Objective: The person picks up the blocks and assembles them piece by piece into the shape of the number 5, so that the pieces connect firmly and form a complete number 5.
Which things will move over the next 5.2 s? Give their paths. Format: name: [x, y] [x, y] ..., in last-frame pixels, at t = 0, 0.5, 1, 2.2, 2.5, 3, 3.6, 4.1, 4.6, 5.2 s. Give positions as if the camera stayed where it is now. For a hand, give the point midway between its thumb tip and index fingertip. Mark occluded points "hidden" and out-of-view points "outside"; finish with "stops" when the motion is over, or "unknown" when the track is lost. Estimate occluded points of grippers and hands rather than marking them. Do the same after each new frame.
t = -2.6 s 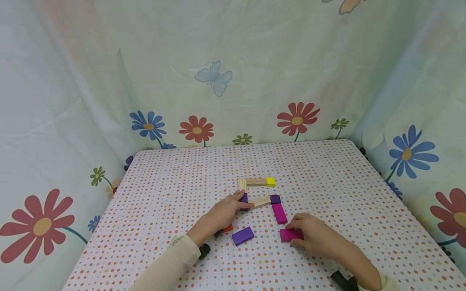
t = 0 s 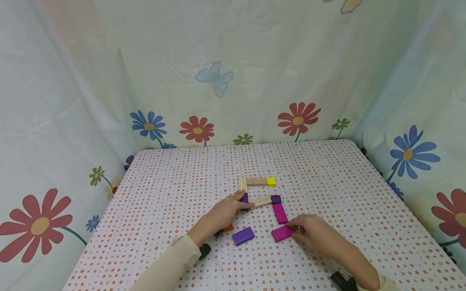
left hand: [256, 208] [255, 208] [255, 208] [255, 207] [255, 207] [257, 202] [250, 205] [253, 229] [253, 238] [252, 238]
right hand: [298, 232] [297, 231] [300, 225] [289, 209] stops

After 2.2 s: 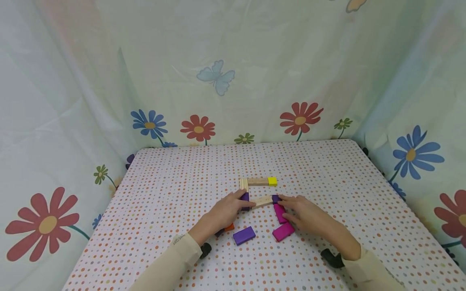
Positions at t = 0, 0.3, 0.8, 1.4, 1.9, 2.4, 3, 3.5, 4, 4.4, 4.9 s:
bright purple rectangular block: [244, 235] [244, 235] [244, 235] [244, 235] [244, 235] [244, 235] [243, 236] [246, 237] [255, 239] [261, 243] [264, 244]
left hand: [256, 207] [256, 206] [258, 202] [251, 205] [254, 229] [254, 238] [253, 238] [256, 238] [264, 240] [270, 244] [273, 245]

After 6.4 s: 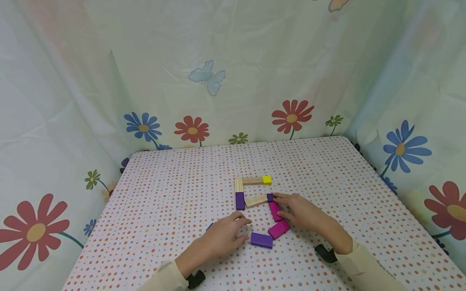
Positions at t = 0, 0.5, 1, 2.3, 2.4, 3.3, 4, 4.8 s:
small orange block: [225, 224] [225, 224] [224, 225] [236, 229] [237, 230] [244, 236] stops
left hand: [261, 230] [242, 224] [237, 227] [248, 231] [250, 232] [256, 238] [248, 229] [227, 231]

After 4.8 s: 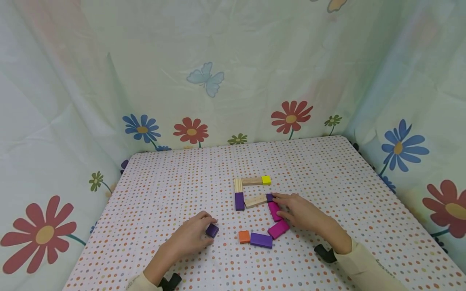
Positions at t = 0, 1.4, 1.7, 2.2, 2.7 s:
small dark purple block: [212, 230] [229, 230] stops
left hand: [226, 232] [242, 231] [243, 232] stops

